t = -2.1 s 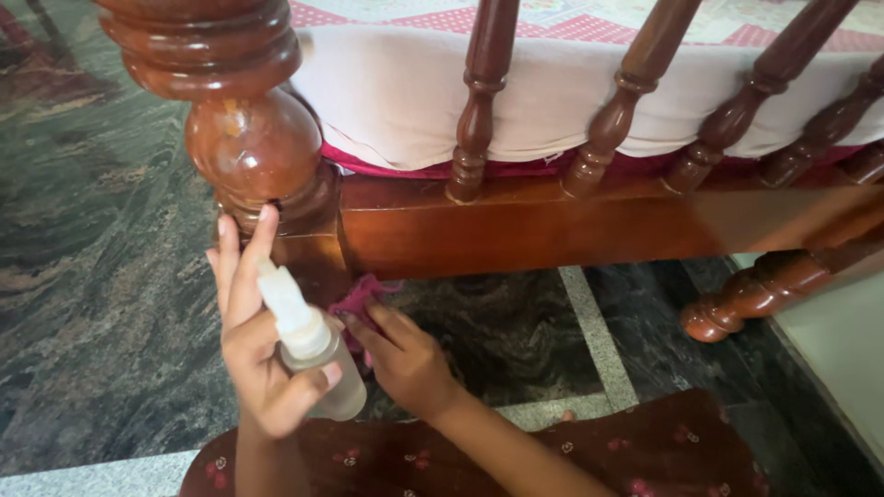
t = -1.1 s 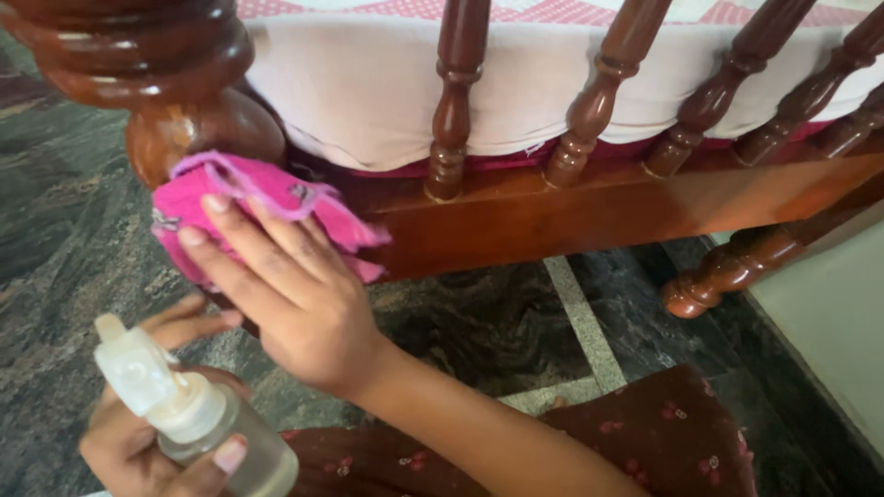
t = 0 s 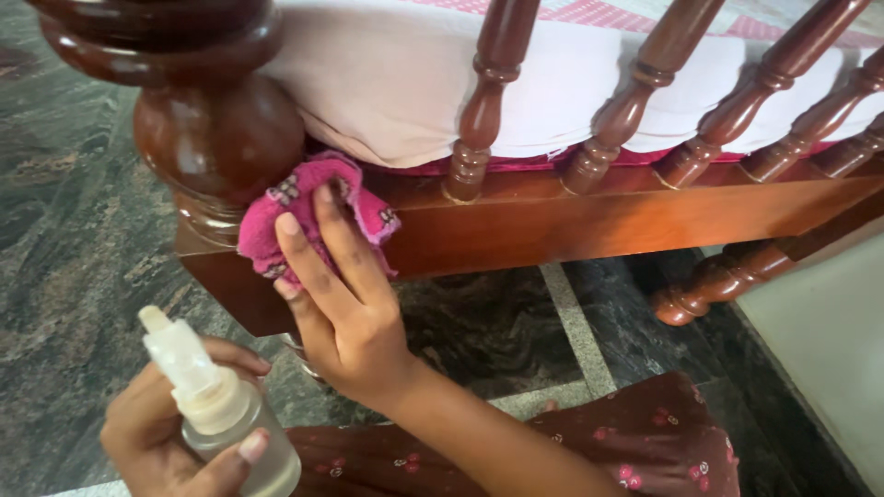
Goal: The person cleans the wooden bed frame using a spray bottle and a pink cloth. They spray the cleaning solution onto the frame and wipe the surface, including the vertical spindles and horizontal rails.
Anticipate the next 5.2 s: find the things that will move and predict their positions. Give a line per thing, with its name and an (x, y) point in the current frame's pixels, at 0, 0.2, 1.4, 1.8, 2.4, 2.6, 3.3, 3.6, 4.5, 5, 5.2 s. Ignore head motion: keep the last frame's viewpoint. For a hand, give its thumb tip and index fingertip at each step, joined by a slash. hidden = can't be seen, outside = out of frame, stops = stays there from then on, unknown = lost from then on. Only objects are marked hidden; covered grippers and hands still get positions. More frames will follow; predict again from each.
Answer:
clear spray bottle: (224, 417) (218, 402) (201, 414) (164, 421) (161, 428) (156, 424) (145, 426) (150, 428) (151, 422) (167, 420) (152, 432)
pink cloth: (315, 221) (320, 228) (340, 327) (298, 264) (218, 226) (272, 264) (300, 271) (270, 278) (207, 223) (180, 202) (200, 225)
left hand: (257, 435)/(250, 383) (255, 416)/(239, 366) (226, 435)/(226, 392) (192, 442)/(191, 395) (192, 449)/(190, 395) (190, 444)/(189, 398) (182, 439)/(173, 404) (186, 443)/(175, 397) (194, 430)/(183, 394) (202, 445)/(194, 391) (194, 452)/(189, 400)
right hand: (300, 269)/(295, 214) (309, 272)/(305, 226) (345, 345)/(348, 322) (308, 307)/(263, 265) (163, 311)/(124, 253) (257, 271)/(221, 245) (328, 250)/(322, 197) (244, 323)/(194, 270) (181, 298)/(156, 221) (116, 280)/(86, 206) (166, 293)/(127, 230)

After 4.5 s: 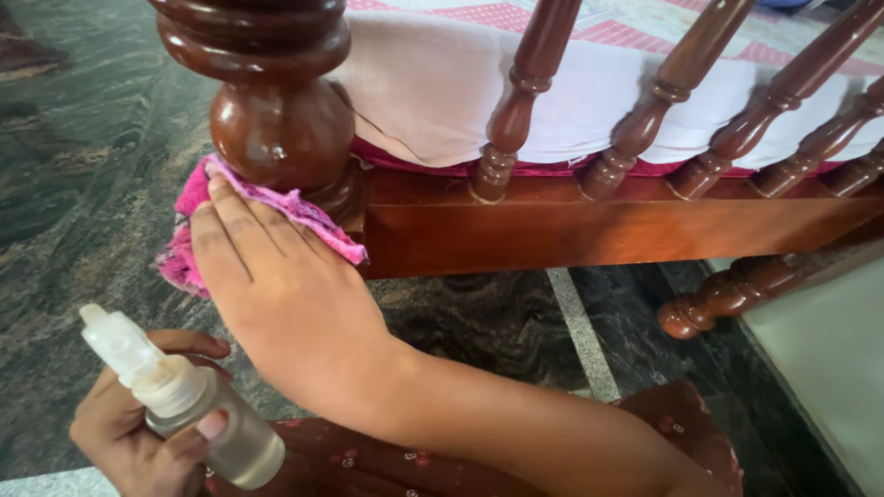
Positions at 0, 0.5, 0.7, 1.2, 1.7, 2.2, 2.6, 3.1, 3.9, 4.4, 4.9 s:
clear spray bottle: (185, 402) (198, 401) (186, 411) (177, 409) (178, 405) (190, 402) (183, 405) (156, 408) (153, 415) (160, 404) (164, 401)
pink cloth: (249, 214) (219, 195) (240, 216) (318, 239) (310, 255) (292, 261) (296, 271) (276, 276) (332, 265) (391, 324) (352, 376)
left hand: (226, 410)/(213, 378) (231, 425)/(222, 375) (225, 431)/(219, 383) (221, 423)/(211, 385) (217, 426)/(216, 382) (234, 418)/(224, 379) (221, 408)/(211, 368) (195, 410)/(179, 374) (189, 427)/(186, 386) (199, 423)/(201, 377) (199, 417)/(204, 376)
right hand: (223, 283)/(205, 211) (159, 266)/(137, 196) (206, 278)/(176, 218) (336, 262)/(319, 212) (313, 259)/(327, 207) (288, 264)/(330, 169) (286, 304)/(271, 265) (249, 323)/(238, 262) (314, 292)/(369, 221) (393, 339)/(402, 299) (363, 377)/(351, 343)

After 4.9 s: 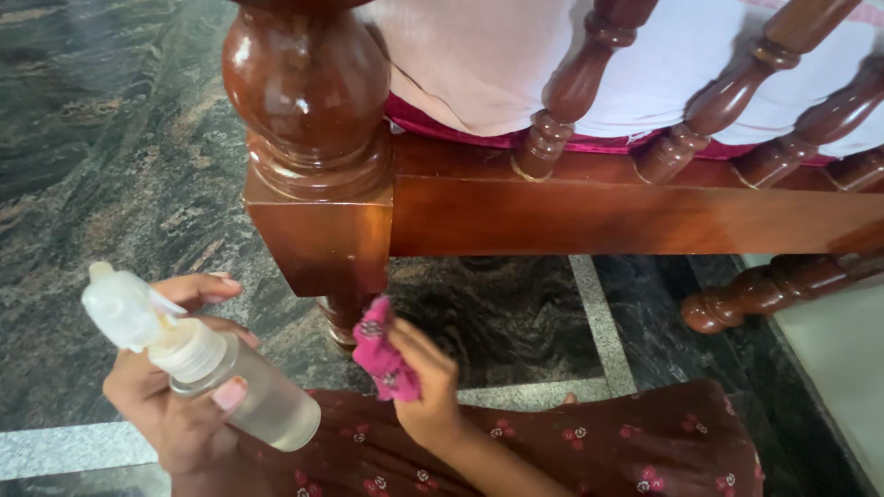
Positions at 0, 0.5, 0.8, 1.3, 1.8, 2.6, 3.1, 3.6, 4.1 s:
clear spray bottle: (203, 363) (212, 366) (202, 369) (214, 359) (276, 353) (253, 361) (266, 371) (270, 361) (248, 369)
pink cloth: (383, 352) (377, 299) (415, 301) (392, 301) (369, 316) (363, 314) (350, 321) (326, 309) (346, 322)
left hand: (238, 383)/(242, 341) (243, 395)/(249, 347) (229, 397)/(243, 343) (243, 387)/(256, 333) (307, 373)/(289, 305) (291, 383)/(279, 336) (294, 393)/(287, 341) (296, 387)/(291, 342) (279, 387)/(270, 347)
right hand: (393, 355)/(385, 319) (371, 319)/(392, 270) (403, 310)/(408, 286) (350, 305)/(365, 264) (350, 361)/(367, 310) (369, 340)/(344, 322) (334, 339)/(315, 310) (317, 333)/(300, 301) (328, 349)/(333, 328)

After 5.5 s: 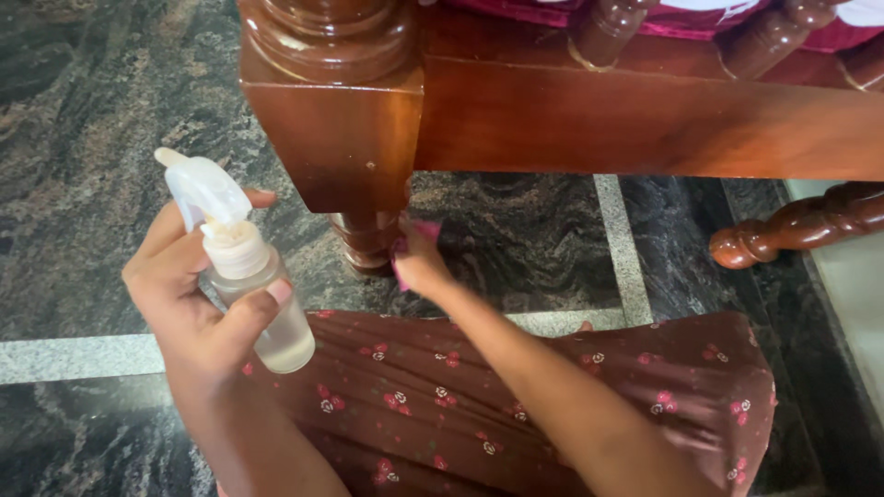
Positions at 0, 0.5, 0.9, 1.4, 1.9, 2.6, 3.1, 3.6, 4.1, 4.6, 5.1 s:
clear spray bottle: (245, 268) (253, 268) (236, 273) (263, 267) (278, 271) (242, 266) (283, 273) (430, 305) (480, 266) (533, 182) (541, 180)
pink cloth: (413, 248) (355, 281) (331, 242) (376, 265) (362, 266) (390, 268) (460, 223) (514, 162) (749, 165) (686, 163) (745, 171)
left hand: (273, 298)/(267, 253) (276, 298)/(274, 243) (266, 304)/(261, 257) (291, 295)/(284, 253) (303, 307)/(293, 242) (272, 298)/(266, 253) (307, 311)/(298, 236) (448, 336)/(440, 265) (505, 294)/(482, 243) (559, 210)/(541, 155) (565, 208)/(541, 149)
right hand: (401, 237)/(383, 219) (369, 307)/(349, 277) (328, 277)/(333, 260) (364, 299)/(365, 289) (328, 293)/(330, 285) (373, 295)/(368, 275) (455, 251)/(459, 210) (505, 183)/(525, 144) (731, 183)/(776, 150) (639, 179)/(665, 142) (682, 182)/(745, 153)

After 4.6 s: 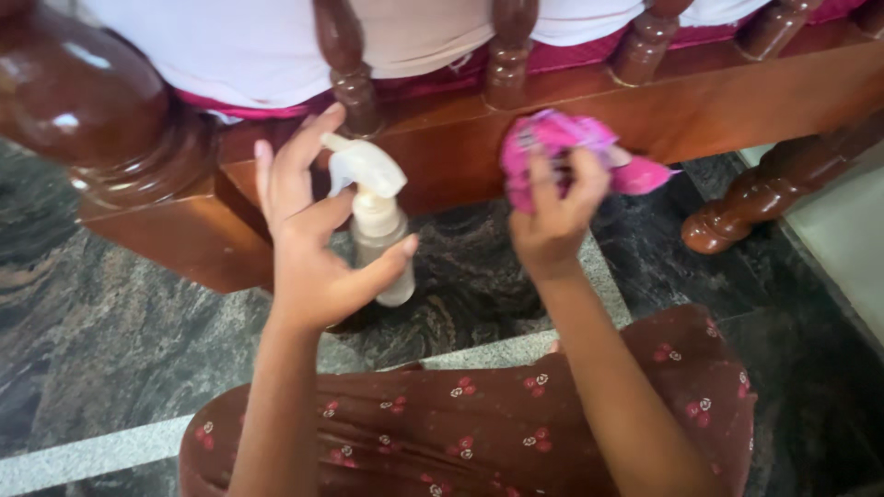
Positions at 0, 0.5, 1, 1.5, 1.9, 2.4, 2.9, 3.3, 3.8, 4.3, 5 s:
clear spray bottle: (376, 225) (386, 221) (385, 214) (376, 217) (375, 209) (369, 215) (381, 209) (356, 223) (321, 223) (297, 222) (309, 235)
pink cloth: (569, 157) (624, 155) (696, 113) outside outside outside outside outside outside outside (868, 148)
left hand: (408, 247)/(381, 196) (418, 242)/(382, 190) (422, 236)/(376, 187) (413, 237)/(368, 176) (411, 229)/(369, 180) (402, 228)/(361, 186) (417, 224)/(378, 168) (378, 236)/(350, 177) unknown
right hand: (533, 182)/(539, 143) (568, 178)/(620, 137) (654, 145)/(683, 90) outside (849, 135)/outside outside outside outside outside outside (837, 167)/outside

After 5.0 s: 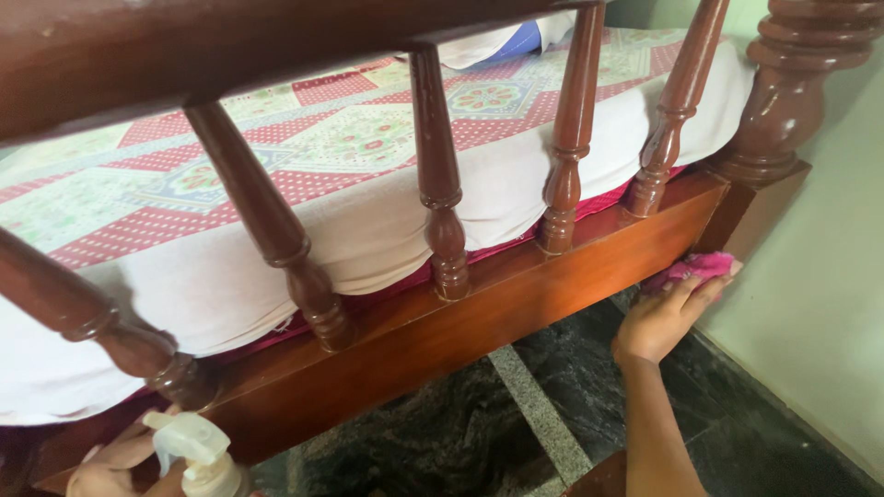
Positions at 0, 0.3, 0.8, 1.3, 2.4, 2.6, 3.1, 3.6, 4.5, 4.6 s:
clear spray bottle: (210, 474) (209, 488) (187, 495) (186, 492) (202, 482) (210, 485) (215, 480) (215, 485) (224, 488) (222, 488)
pink cloth: (691, 271) (727, 236) (672, 299) (663, 294) (648, 297) (648, 301) (621, 251) (446, 322) (558, 288) (486, 319)
left hand: (192, 467)/(181, 431) (194, 469)/(185, 430) (202, 475)/(189, 440) (201, 471)/(185, 440) (231, 485)/(213, 459) (243, 490)/(229, 461) (258, 494)/(220, 453) (257, 495)/(212, 443) outside/(220, 446) outside/(217, 447)
right hand: (677, 288)/(710, 261) (705, 265)/(752, 231) (672, 299)/(704, 282) (664, 287)/(700, 271) (669, 289)/(688, 272) (665, 295)/(673, 289) (578, 251)/(618, 234) (393, 380)/(400, 326) (506, 318)/(541, 290) (427, 370)/(439, 326)

